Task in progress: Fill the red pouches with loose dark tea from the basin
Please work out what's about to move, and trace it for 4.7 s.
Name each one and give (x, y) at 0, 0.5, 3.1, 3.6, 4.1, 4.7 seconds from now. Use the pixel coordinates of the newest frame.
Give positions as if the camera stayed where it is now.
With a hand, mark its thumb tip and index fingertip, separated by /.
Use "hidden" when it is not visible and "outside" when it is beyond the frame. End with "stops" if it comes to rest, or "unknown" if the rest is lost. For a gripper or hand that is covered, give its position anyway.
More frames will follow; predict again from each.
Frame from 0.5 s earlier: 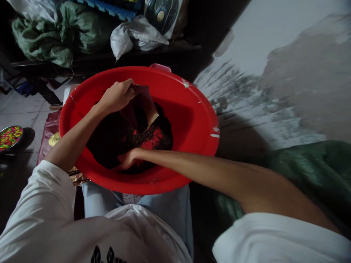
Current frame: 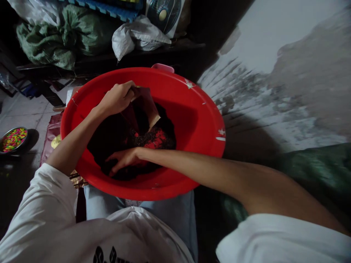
red tea pouch with gold label: (140, 112) (138, 106) (143, 80) (142, 87) (148, 101) (146, 100)
left hand: (130, 92)/(137, 94) (129, 92)/(136, 93) (110, 57)/(113, 59) (129, 83)/(127, 73) (124, 89)/(132, 84) (123, 91)/(131, 87)
right hand: (107, 178)/(101, 166) (126, 115)/(128, 109) (167, 81)/(163, 87) (156, 98)/(149, 97) unknown

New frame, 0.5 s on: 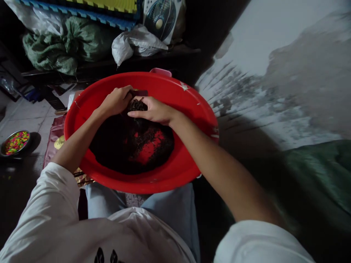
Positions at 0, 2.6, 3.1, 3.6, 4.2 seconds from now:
red tea pouch with gold label: (137, 108) (142, 84) (141, 90) (146, 103) (145, 102)
left hand: (129, 95)/(136, 96) (112, 63)/(114, 65) (129, 87)/(127, 77) (124, 92)/(131, 88) (123, 94)/(131, 90)
right hand: (126, 115)/(128, 110) (164, 84)/(161, 90) (154, 101)/(148, 99) unknown

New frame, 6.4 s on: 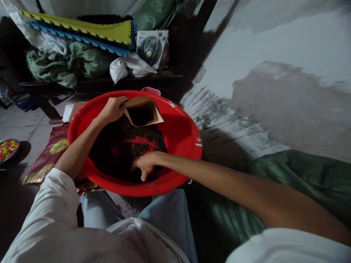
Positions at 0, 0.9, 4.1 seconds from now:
right hand: (143, 184)/(130, 174) (132, 147)/(134, 144) (139, 182)/(132, 178)

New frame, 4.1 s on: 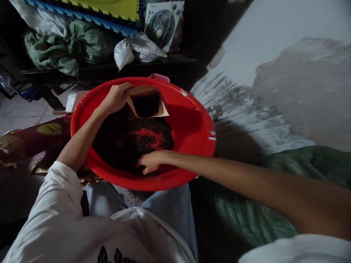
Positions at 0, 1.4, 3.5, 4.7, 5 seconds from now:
red tea pouch with gold label: (146, 104) (144, 106) (144, 119) (145, 112) (144, 117)
left hand: (130, 90)/(135, 92) (135, 90)/(138, 92) (121, 91)/(116, 93) (134, 93)/(134, 91) (139, 95)/(139, 95)
right hand: (143, 174)/(136, 170) (144, 104)/(138, 102) (171, 95)/(171, 93) (164, 94)/(161, 94) (156, 98)/(149, 100)

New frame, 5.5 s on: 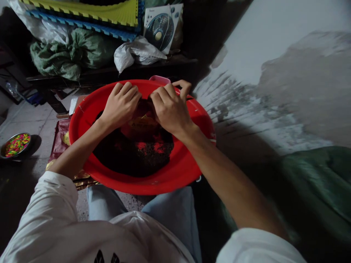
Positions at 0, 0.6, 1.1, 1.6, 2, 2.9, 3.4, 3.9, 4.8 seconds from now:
red tea pouch with gold label: (141, 121) (142, 120) (142, 120) (142, 120) (142, 118) (140, 114) stops
left hand: (140, 101)/(140, 103) (144, 102)/(143, 104) (144, 101)/(142, 104) (145, 101)/(142, 103) (138, 98)/(139, 95) (131, 89)/(129, 90) (125, 83)/(124, 85) (120, 85)/(119, 86) (120, 87)/(118, 88)
right hand: (153, 100)/(144, 103) (151, 101)/(142, 102) (153, 98)/(148, 100) (155, 98)/(149, 99) (159, 98)/(155, 95) (166, 93)/(164, 92) (170, 91)/(169, 88) stops

